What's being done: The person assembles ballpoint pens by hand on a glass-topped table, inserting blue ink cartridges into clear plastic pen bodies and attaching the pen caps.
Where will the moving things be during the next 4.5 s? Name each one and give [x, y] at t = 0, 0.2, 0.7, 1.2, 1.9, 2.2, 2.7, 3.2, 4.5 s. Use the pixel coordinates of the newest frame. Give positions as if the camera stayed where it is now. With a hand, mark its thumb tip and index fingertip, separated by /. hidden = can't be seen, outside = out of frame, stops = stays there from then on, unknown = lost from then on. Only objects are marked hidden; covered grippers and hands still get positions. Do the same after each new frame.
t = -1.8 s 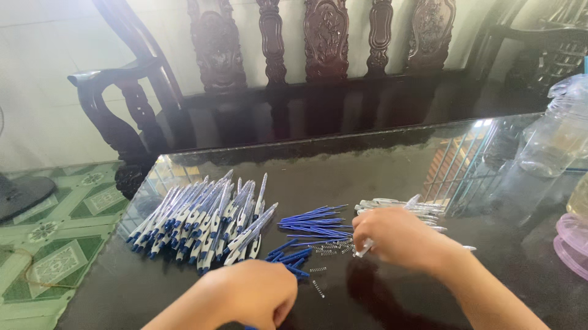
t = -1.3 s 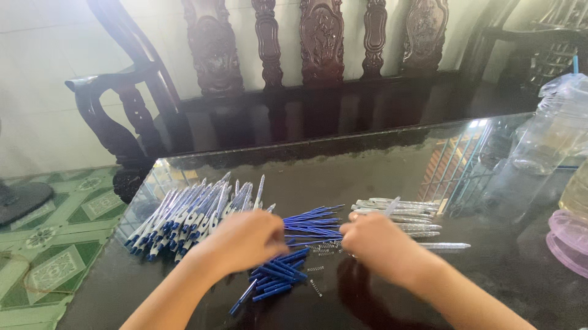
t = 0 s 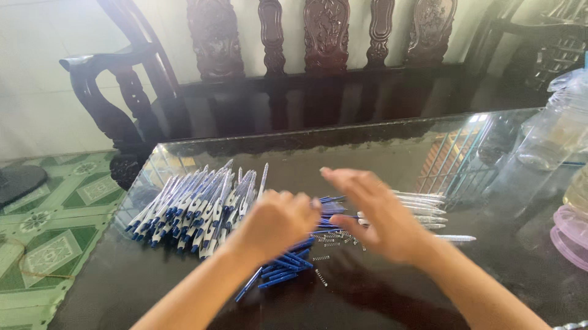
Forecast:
clear and white ballpoint pen: [311, 204] [327, 219] [339, 212] [338, 220] [355, 220] [361, 220] [372, 220] [387, 202] hidden
clear and white ballpoint pen: hidden hidden hidden hidden [277, 219] [277, 219] [277, 219] [277, 219] [329, 216]
left hand: [307, 213]/[311, 207] [316, 226]/[312, 230] [301, 212]/[297, 219] [326, 227]/[301, 230] [278, 244]/[254, 256] [286, 258]/[248, 249] [296, 215]/[293, 218] [271, 240]/[259, 236] [308, 217]/[310, 218]
right hand: [331, 222]/[323, 177] [336, 230]/[315, 187] [348, 196]/[366, 213] [334, 229]/[339, 225] [354, 226]/[331, 223] [355, 221]/[333, 216] [373, 227]/[354, 226] [376, 223]/[365, 236] [325, 229]/[316, 190]

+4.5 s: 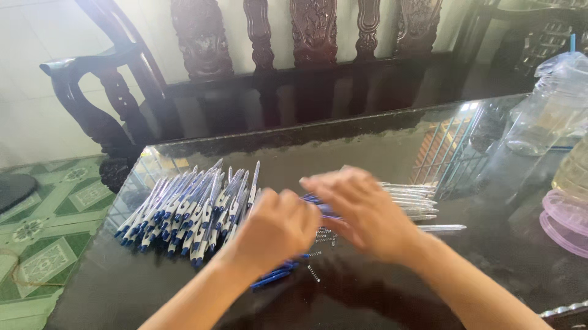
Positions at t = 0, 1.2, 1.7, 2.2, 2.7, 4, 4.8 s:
clear and white ballpoint pen: [320, 211] hidden hidden [361, 227] [375, 199] hidden hidden
clear and white ballpoint pen: hidden hidden hidden hidden hidden [322, 215] [317, 236]
left hand: [298, 213]/[301, 214] [268, 250]/[251, 258] [308, 219]/[302, 220] [278, 202]/[291, 192] [247, 241]/[242, 234] [304, 207]/[294, 231] [310, 246]/[300, 247]
right hand: [316, 224]/[305, 186] [353, 199]/[338, 198] [338, 213]/[324, 213] [366, 229]/[350, 232] [371, 210]/[368, 205] [330, 215]/[318, 210] [323, 239]/[323, 240]

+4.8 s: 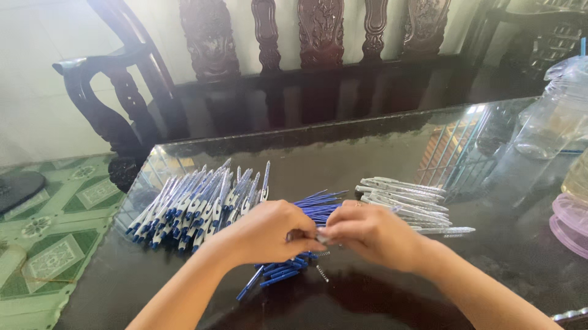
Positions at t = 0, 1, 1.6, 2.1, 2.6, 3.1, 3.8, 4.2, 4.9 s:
clear and white ballpoint pen: [323, 237] [337, 216] [368, 236] [377, 201] [379, 206] hidden hidden hidden hidden
clear and white ballpoint pen: hidden hidden hidden [268, 180] [277, 185] [292, 164] [335, 215] [344, 213] [359, 210]
left hand: [317, 247]/[307, 247] [322, 223]/[317, 211] [285, 200]/[283, 191] [272, 211]/[259, 197] [264, 204]/[260, 200] [264, 178]/[258, 180] [339, 220]/[314, 232] [281, 230]/[264, 251] [305, 212]/[303, 214]
right hand: [330, 241]/[329, 241] [342, 220]/[329, 216] [375, 244]/[366, 234] [374, 211]/[375, 203] [364, 229]/[364, 229] [368, 212]/[362, 191] [344, 224]/[330, 214] [354, 210]/[340, 210] [358, 213]/[349, 213]

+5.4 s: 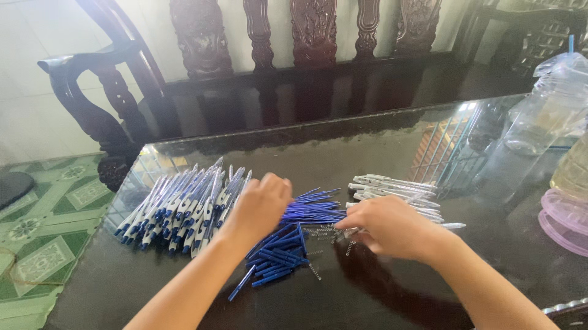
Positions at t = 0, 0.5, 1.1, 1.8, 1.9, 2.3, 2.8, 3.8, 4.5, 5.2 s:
clear and white ballpoint pen: [355, 231] [365, 199] hidden hidden hidden hidden hidden hidden hidden hidden
clear and white ballpoint pen: hidden hidden hidden [327, 215] [327, 218] [327, 223] [344, 205] [361, 229] [375, 193] hidden
left hand: [280, 199]/[284, 193] [250, 225]/[233, 210] [236, 227]/[233, 228] [292, 206]/[290, 224] [294, 207]/[294, 226] [319, 229]/[304, 235] [289, 250]/[256, 242] [277, 208]/[268, 199] [240, 223]/[239, 225] [301, 205]/[297, 218]
right hand: [360, 233]/[347, 236] [366, 207]/[363, 203] [352, 207]/[346, 194] [335, 218]/[332, 215] [332, 222]/[332, 216] [334, 227]/[321, 218] [344, 207]/[337, 204] [364, 235]/[352, 233] [375, 205]/[367, 191] [335, 216]/[331, 209]

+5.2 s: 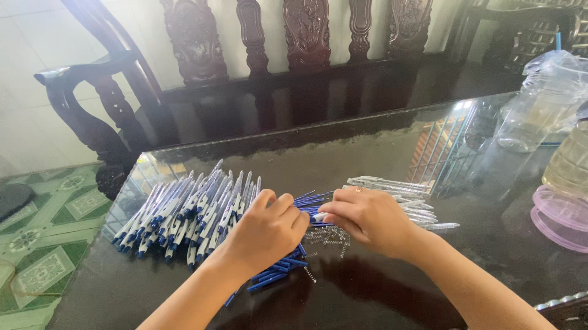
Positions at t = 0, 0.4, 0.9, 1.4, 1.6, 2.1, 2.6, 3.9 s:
clear and white ballpoint pen: [322, 217] [320, 227] [346, 214] [353, 208] [356, 206] [362, 201] hidden hidden
clear and white ballpoint pen: hidden hidden hidden hidden hidden [259, 201] [270, 197] [323, 215]
left hand: [293, 209]/[290, 222] [311, 234]/[293, 242] [271, 252]/[249, 252] [279, 211]/[278, 212] [283, 213]/[277, 211] [259, 232]/[245, 216] [257, 223]/[248, 213] [310, 212]/[298, 225]
right hand: [327, 219]/[323, 212] [328, 230]/[313, 224] [348, 209]/[329, 205] [353, 204]/[341, 202] [344, 215]/[335, 217] [357, 212]/[354, 205] [351, 202]/[345, 190] [336, 215]/[316, 205]

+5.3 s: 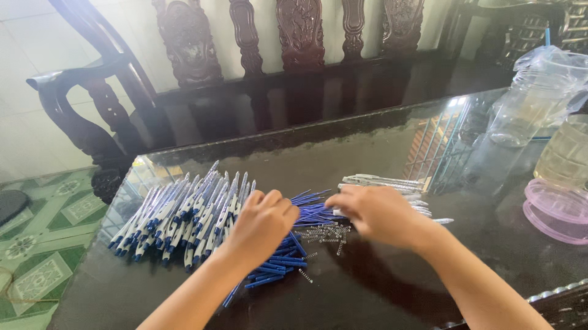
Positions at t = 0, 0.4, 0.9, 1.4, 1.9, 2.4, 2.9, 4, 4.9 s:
clear and white ballpoint pen: [342, 213] [378, 196] [355, 189] hidden hidden hidden hidden hidden hidden
clear and white ballpoint pen: hidden hidden [255, 195] [295, 196] [313, 212] [313, 219] [341, 213] [384, 185] hidden
left hand: [289, 217]/[286, 220] [268, 206]/[268, 204] [255, 220]/[245, 210] [270, 200]/[271, 202] [293, 205]/[290, 212] [301, 224]/[296, 221] [282, 255]/[261, 243] [251, 230]/[244, 221] [266, 205]/[266, 205]
right hand: [344, 213]/[334, 209] [355, 222]/[336, 228] [354, 204]/[348, 206] [320, 216]/[313, 179] [323, 215]/[315, 211] [322, 223]/[310, 218] [337, 209]/[324, 206] [356, 202]/[341, 199] [317, 223]/[311, 184]

